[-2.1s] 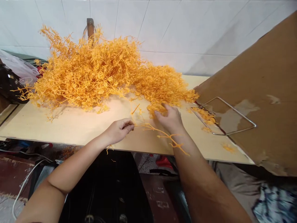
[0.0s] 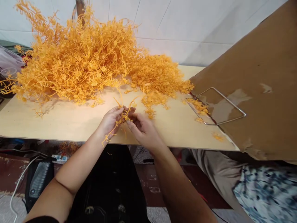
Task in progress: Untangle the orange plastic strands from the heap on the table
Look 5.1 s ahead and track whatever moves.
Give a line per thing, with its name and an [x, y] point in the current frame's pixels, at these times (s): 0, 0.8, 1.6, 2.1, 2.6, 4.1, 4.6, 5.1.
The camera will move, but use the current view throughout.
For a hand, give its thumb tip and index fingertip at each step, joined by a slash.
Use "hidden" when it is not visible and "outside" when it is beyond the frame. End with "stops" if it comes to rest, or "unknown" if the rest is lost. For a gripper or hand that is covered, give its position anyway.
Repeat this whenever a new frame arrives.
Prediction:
branched orange plastic stem: [122, 118] [128, 122] [127, 127] [115, 122] [107, 124] [81, 150] [67, 152] hidden
left hand: [125, 109]/[127, 110] [129, 113]/[130, 114] [127, 112]/[129, 113] [115, 110]/[120, 107] [112, 109]/[112, 104] [89, 132]/[86, 137] [63, 149]/[63, 146] [62, 152]/[59, 156]
right hand: [126, 121]/[124, 119] [135, 111]/[131, 122] [128, 121]/[126, 122] [124, 115]/[127, 120] [115, 123]/[117, 127] unknown

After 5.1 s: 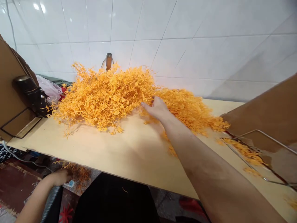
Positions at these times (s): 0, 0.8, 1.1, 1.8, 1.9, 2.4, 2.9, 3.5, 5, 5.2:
tangled bunch of orange plastic strands: [142, 96] [130, 90] [132, 94] [145, 97] [147, 96] [151, 96] [149, 97] [148, 101] stops
left hand: [77, 174]/[73, 178] [116, 117]/[113, 103] [108, 106]/[108, 99] [111, 123]/[110, 121] [119, 123]/[118, 124] [151, 117]/[151, 118] [139, 120]/[141, 117] [142, 118]/[146, 118] [145, 120]/[147, 121] [145, 119]/[147, 120]
right hand: [142, 105]/[147, 102] [132, 76]/[130, 84] [108, 120]/[111, 127] [141, 126]/[141, 121] [146, 126]/[147, 117] [145, 128]/[152, 115] [150, 127]/[153, 127] [144, 131]/[147, 130] [146, 127]/[148, 129] unknown

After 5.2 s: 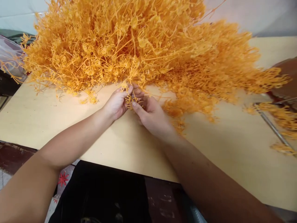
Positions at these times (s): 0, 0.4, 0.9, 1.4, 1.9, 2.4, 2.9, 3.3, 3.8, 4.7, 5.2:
tangled bunch of orange plastic strands: [137, 55] [133, 54] [132, 49] [138, 52] [138, 53] [138, 51] [138, 56] [136, 50] [141, 50] [145, 43] [141, 47]
left hand: [134, 87]/[137, 87] [130, 88]/[133, 88] [124, 81]/[125, 82] [139, 86]/[142, 86] [138, 88]/[139, 88] [134, 84]/[134, 86] [144, 91]/[145, 93] [135, 91]/[138, 90] [144, 96]/[147, 99] [144, 91]/[148, 97] [126, 88]/[129, 88]

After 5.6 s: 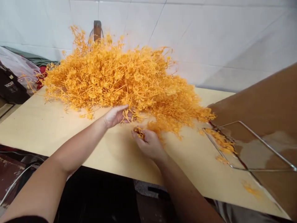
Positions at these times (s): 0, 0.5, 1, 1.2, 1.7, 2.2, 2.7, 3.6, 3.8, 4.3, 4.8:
left hand: [129, 107]/[136, 112] [126, 107]/[128, 108] [135, 116]/[133, 116] [137, 116]/[134, 115] [128, 107]/[130, 107] [137, 114]/[134, 113] [136, 116]/[133, 115] [135, 114]/[136, 116] [135, 115]/[137, 117] [129, 109]/[132, 112] [136, 116]/[136, 118]
right hand: [133, 133]/[138, 140] [131, 141]/[133, 147] [166, 109]/[167, 112] [132, 119]/[142, 124] [111, 145]/[110, 149] [137, 125]/[142, 126] [130, 123]/[132, 124] [131, 119]/[133, 122] [131, 119]/[137, 122] [136, 119]/[141, 128] [153, 118]/[155, 112]

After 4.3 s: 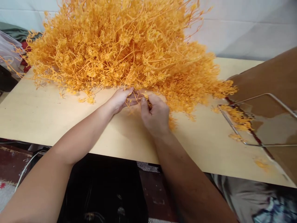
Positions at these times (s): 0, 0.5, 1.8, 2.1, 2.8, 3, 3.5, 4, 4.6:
tangled bunch of orange plastic strands: [140, 55] [143, 55] [142, 52] [146, 51] [141, 55] [141, 51] [140, 54] [141, 57] [141, 60]
left hand: [134, 88]/[137, 91] [141, 95]/[142, 98] [134, 87]/[132, 87] [142, 98]/[139, 96] [142, 92]/[140, 93] [138, 86]/[136, 88] [144, 90]/[142, 91] [145, 94]/[143, 97] [144, 103]/[143, 99]
right hand: [143, 99]/[149, 108] [162, 96]/[164, 89] [123, 121]/[122, 125] [157, 106]/[156, 98] [141, 106]/[146, 117] [144, 104]/[144, 113] [142, 101]/[141, 105] [139, 107]/[136, 111] [145, 101]/[147, 98]

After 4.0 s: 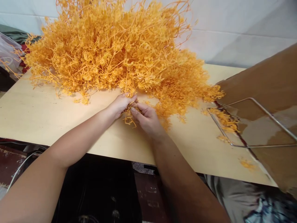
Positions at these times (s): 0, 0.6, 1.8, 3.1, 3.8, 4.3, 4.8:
tangled bunch of orange plastic strands: [132, 62] [134, 64] [133, 63] [136, 61] [138, 67] [139, 64] [137, 62]
left hand: [138, 96]/[136, 99] [138, 105]/[137, 101] [136, 95]/[133, 96] [136, 104]/[133, 103] [132, 114]/[131, 112] [141, 103]/[136, 103] [138, 97]/[136, 99]
right hand: [131, 108]/[128, 112] [137, 103]/[139, 100] [142, 102]/[138, 104] [137, 104]/[140, 109] [142, 100]/[147, 101] [141, 103]/[145, 105] [138, 101]/[138, 108]

